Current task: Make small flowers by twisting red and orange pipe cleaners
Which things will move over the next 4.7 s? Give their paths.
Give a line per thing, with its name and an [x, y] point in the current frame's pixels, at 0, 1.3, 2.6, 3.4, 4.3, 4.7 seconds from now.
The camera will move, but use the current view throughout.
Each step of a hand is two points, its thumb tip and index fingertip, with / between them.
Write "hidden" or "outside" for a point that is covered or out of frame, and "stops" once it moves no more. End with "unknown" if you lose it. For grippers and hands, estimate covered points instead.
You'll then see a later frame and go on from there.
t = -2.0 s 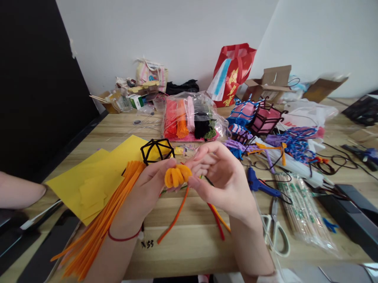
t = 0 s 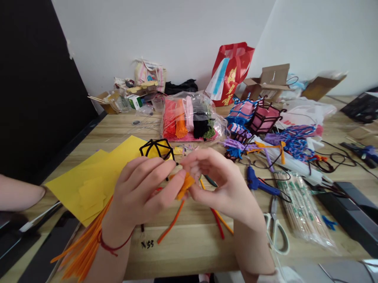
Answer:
orange pipe cleaner flower: [186, 184] [180, 169] [182, 168] [172, 172] [178, 167] [172, 177]
left hand: [178, 182]/[182, 180] [171, 164]/[168, 185] [171, 169]/[176, 169] [158, 173]/[164, 179] [168, 164]/[170, 174] unknown
right hand: [189, 189]/[181, 168] [184, 177]/[176, 186] [183, 176]/[187, 159] [179, 177]/[174, 144] [186, 168]/[174, 172] [182, 174]/[170, 179]

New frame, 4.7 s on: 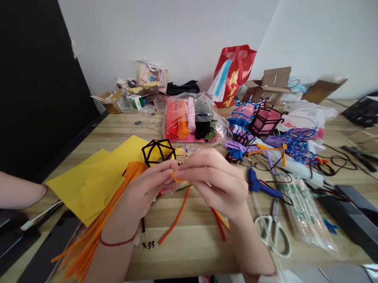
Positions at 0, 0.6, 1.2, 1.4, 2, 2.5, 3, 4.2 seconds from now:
orange pipe cleaner flower: [177, 177] [189, 165] [187, 169] [181, 169] [191, 162] [194, 160] [192, 165] [180, 160]
right hand: [187, 174]/[175, 179] [185, 167]/[191, 157] [194, 168]/[187, 172] [196, 172]/[182, 180] [194, 166]/[196, 146] [196, 164]/[195, 152] [200, 165]/[190, 158] [185, 171]/[189, 169]

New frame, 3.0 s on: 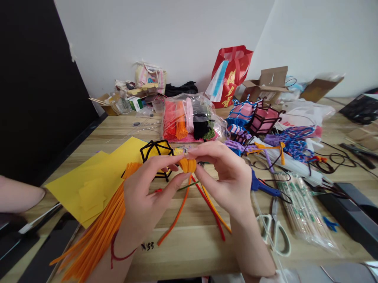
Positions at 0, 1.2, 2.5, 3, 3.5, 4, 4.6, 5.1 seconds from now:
orange pipe cleaner flower: [188, 164] [176, 160] [175, 156] [177, 159] [177, 162] [180, 157] [176, 160] [177, 163]
left hand: [185, 175]/[183, 159] [169, 161]/[167, 162] [163, 164]/[174, 152] [163, 165]/[175, 156] [163, 166]/[168, 154] [169, 166]/[186, 152] [173, 170]/[173, 163] [176, 170]/[177, 168]
right hand: [196, 164]/[185, 157] [181, 171]/[185, 169] [174, 163]/[174, 159] [177, 170]/[183, 164] [175, 174]/[185, 168] [173, 171]/[186, 163] [175, 169]/[187, 160] [180, 168]/[184, 166]

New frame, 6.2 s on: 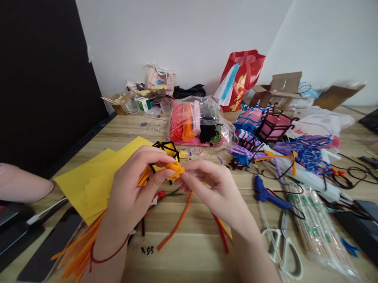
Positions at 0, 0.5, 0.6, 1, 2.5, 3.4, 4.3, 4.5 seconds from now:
orange pipe cleaner flower: [175, 170] [177, 165] [179, 165] [180, 163] [181, 172] [188, 163] [190, 162] [186, 155]
left hand: [168, 167]/[173, 163] [175, 175]/[182, 156] [175, 173]/[182, 159] [175, 167]/[180, 157] [179, 176]/[170, 170] [176, 172]/[184, 171] [187, 176]/[187, 174] [182, 155]/[176, 154]
right hand: [177, 177]/[176, 180] [171, 179]/[173, 194] [171, 180]/[170, 192] [176, 173]/[179, 171] [177, 187]/[186, 182] [193, 176]/[184, 180] [194, 177]/[182, 178] [194, 168]/[187, 166]

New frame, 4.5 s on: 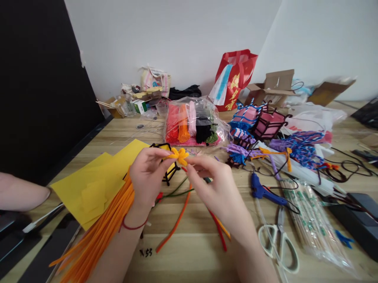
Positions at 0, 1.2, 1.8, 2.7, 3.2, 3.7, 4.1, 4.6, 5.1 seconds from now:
orange pipe cleaner flower: [179, 156] [185, 171] [196, 172] [199, 165] [189, 163] [187, 163] [184, 162] stops
left hand: [176, 156]/[169, 156] [185, 168]/[181, 167] [188, 178]/[198, 176] [193, 178]/[201, 175] [181, 166]/[177, 159] [188, 174]/[185, 165] [181, 169]/[185, 163] [189, 174]/[185, 167] [185, 174]/[174, 163]
right hand: [187, 169]/[180, 167] [192, 175]/[184, 183] [203, 174]/[196, 184] [206, 173]/[198, 177] [196, 168]/[192, 166] [191, 170]/[187, 171] [190, 171]/[184, 171] [189, 172]/[183, 174] [197, 172]/[191, 168]

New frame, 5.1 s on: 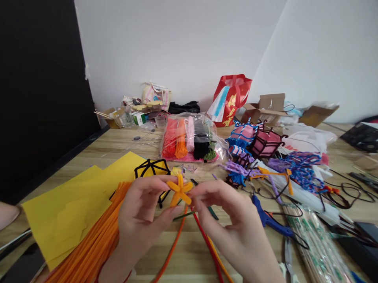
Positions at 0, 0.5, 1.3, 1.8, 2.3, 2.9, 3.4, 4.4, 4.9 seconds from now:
orange pipe cleaner flower: [181, 191] [184, 194] [184, 211] [189, 236] [175, 190] [178, 185] [180, 201] [172, 193] [183, 195]
left hand: [182, 206]/[169, 192] [180, 202]/[182, 201] [188, 208]/[178, 212] [192, 250]/[178, 228] [173, 190]/[169, 193] [166, 191]/[170, 192] [176, 204]/[170, 208] [169, 197]/[165, 200] [170, 205]/[172, 187]
right hand: [196, 202]/[189, 198] [193, 199]/[184, 206] [186, 211]/[186, 228] [184, 252]/[191, 266] [198, 199]/[194, 212] [204, 179]/[215, 146] [185, 195]/[182, 190] [173, 198]/[180, 189] [188, 183]/[187, 191]

